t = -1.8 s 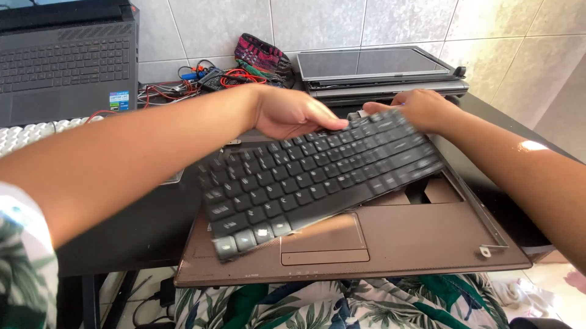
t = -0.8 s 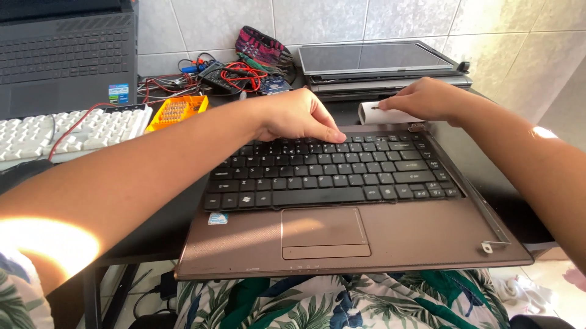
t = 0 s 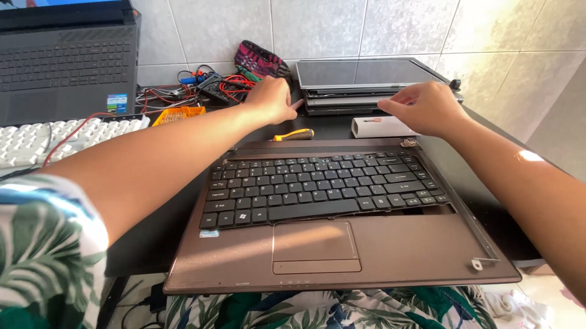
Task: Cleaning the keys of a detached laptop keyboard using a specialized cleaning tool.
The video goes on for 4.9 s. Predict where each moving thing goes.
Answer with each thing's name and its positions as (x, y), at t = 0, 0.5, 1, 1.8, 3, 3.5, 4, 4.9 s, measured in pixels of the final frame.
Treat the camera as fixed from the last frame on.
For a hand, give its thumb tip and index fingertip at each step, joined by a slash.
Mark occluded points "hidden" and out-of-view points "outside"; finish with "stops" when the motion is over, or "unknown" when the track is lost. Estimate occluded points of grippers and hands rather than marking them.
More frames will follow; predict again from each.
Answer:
pink pen-shaped cleaning tool: (297, 104) (293, 89) (309, 108) (298, 110) (303, 117) (303, 118) (301, 113) (307, 96)
left hand: (292, 111)/(277, 116) (278, 98)/(280, 84) (292, 117)/(297, 104) (291, 111)/(294, 101) (298, 116)/(301, 108) (301, 114)/(296, 107) (298, 112)/(303, 106) (291, 98)/(287, 105)
right hand: (379, 101)/(389, 109) (336, 97)/(333, 80) (306, 115)/(304, 103) (319, 116)/(318, 108) (320, 131)/(327, 123) (319, 126)/(323, 123) (317, 120)/(321, 115) (326, 78)/(334, 70)

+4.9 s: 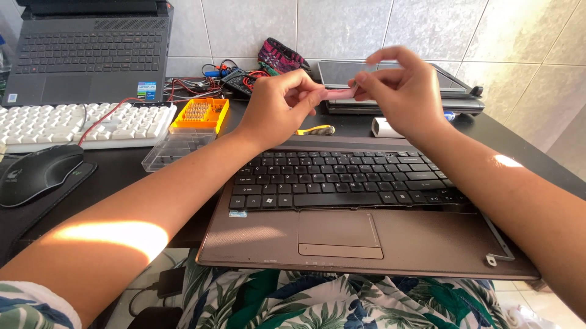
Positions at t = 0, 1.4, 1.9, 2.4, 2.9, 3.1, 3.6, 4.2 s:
black detached laptop keyboard: (346, 180) (346, 180) (346, 180) (345, 180) (342, 180) (343, 181) (335, 182) (352, 115)
pink pen-shaped cleaning tool: (339, 93) (342, 90) (351, 91) (371, 118) (403, 129) (408, 131) (405, 132) (430, 32)
left hand: (324, 93)/(318, 100) (333, 109)/(339, 86) (334, 121)/(336, 96) (326, 172)/(336, 143) (330, 168)/(331, 156) (339, 164)/(331, 162) (334, 174)/(295, 156) (259, 49)/(287, 76)
right hand: (358, 77)/(366, 69) (377, 64)/(370, 50) (367, 66)/(351, 72) (363, 145)/(378, 137) (403, 180)/(427, 146) (404, 183)/(426, 156) (398, 182)/(426, 145) (404, 78)/(442, 53)

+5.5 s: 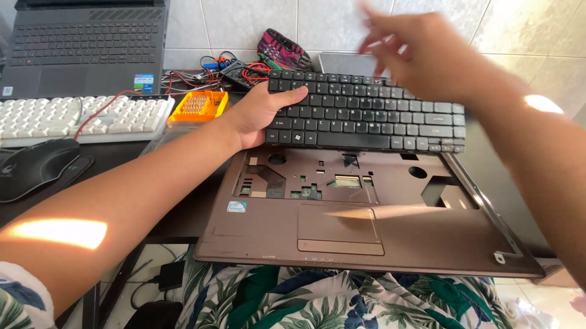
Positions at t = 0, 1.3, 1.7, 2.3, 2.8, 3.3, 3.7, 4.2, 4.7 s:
pink pen-shaped cleaning tool: (377, 32) (339, 71) (358, 75) (425, 78) (480, 78) (502, 79) (512, 67) (346, 76) (335, 82)
left hand: (309, 90)/(285, 87) (310, 90)/(294, 88) (309, 90)/(290, 89) (309, 92)/(290, 89) (310, 92)/(287, 90) (310, 92)/(290, 90) (306, 90)/(288, 90) (308, 94)/(285, 87) (298, 78)/(312, 91)
right hand: (378, 51)/(352, 17) (332, 78)/(328, 81) (348, 85)/(350, 84) (413, 90)/(414, 86) (464, 90)/(464, 84) (487, 85)/(487, 85) (502, 66)/(497, 66) (342, 75)/(330, 77) (314, 87)/(320, 90)

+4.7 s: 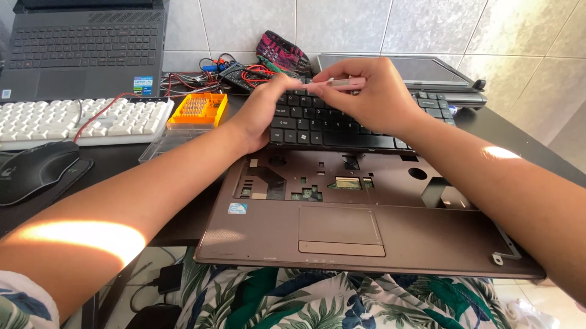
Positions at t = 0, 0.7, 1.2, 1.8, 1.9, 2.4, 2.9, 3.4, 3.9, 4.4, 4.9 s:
pink pen-shaped cleaning tool: (334, 84) (342, 86) (333, 86) (322, 91) (323, 91) (324, 95) (337, 93) (369, 89) (402, 92) (419, 93) (447, 95)
left hand: (297, 81)/(311, 93) (307, 84)/(310, 85) (294, 61)/(319, 87) (279, 60)/(297, 75) (279, 61)/(301, 77) (280, 62)/(301, 82) (280, 62)/(302, 82) (279, 62)/(301, 80) (277, 63)/(294, 76) (276, 63)/(283, 74) (276, 61)/(298, 77)
right hand: (313, 89)/(319, 93) (318, 92)/(315, 90) (322, 95)/(319, 82) (309, 98)/(305, 88) (310, 96)/(302, 75) (315, 98)/(315, 86) (335, 93)/(336, 91) (368, 92)/(373, 85) (400, 92)/(415, 86) (422, 91)/(440, 81) (449, 90)/(460, 89)

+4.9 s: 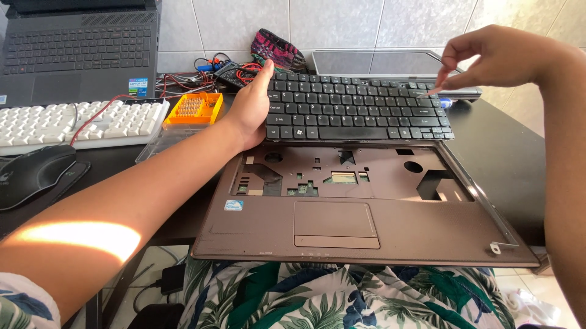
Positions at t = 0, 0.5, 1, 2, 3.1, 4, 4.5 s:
pink pen-shaped cleaning tool: (440, 88) (442, 83) (451, 87) (333, 83) (295, 99) (300, 96) (303, 94)
left hand: (269, 59)/(292, 75) (267, 60)/(275, 72) (274, 64)/(274, 73) (261, 53)/(301, 86) (273, 76)/(289, 83) (272, 73)/(296, 79) (272, 71)/(290, 81)
right hand: (443, 83)/(454, 81) (442, 86)/(456, 82) (447, 88)/(470, 82) (335, 91)/(329, 73) (297, 101)/(291, 98) (306, 83)/(299, 93) (296, 98)/(288, 91)

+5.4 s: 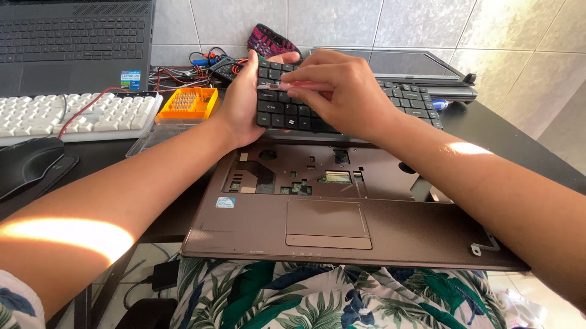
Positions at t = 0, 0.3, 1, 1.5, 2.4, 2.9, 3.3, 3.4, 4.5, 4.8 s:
black detached laptop keyboard: (348, 102) (355, 108) (355, 108) (353, 107) (353, 109) (349, 107) (340, 105) (340, 105) (319, 99) (311, 94)
pink pen-shaped cleaning tool: (298, 86) (309, 88) (313, 91) (308, 92) (318, 95) (332, 93) (339, 96) (338, 96) (368, 90) (374, 88)
left hand: (253, 49)/(298, 57) (266, 56)/(301, 67) (268, 57)/(303, 67) (267, 56)/(302, 68) (267, 58)/(301, 70) (261, 60)/(297, 67) (257, 60)/(292, 66) (256, 60)/(292, 67) (236, 50)/(269, 56) (226, 44)/(257, 50)
right hand: (290, 88)/(282, 80) (296, 91)/(293, 87) (302, 94)/(298, 87) (298, 95)/(294, 90) (315, 98)/(308, 94) (332, 98)/(320, 97) (340, 98)/(328, 101) (339, 97)/(327, 101) (371, 92)/(353, 97) (375, 89)/(360, 94)

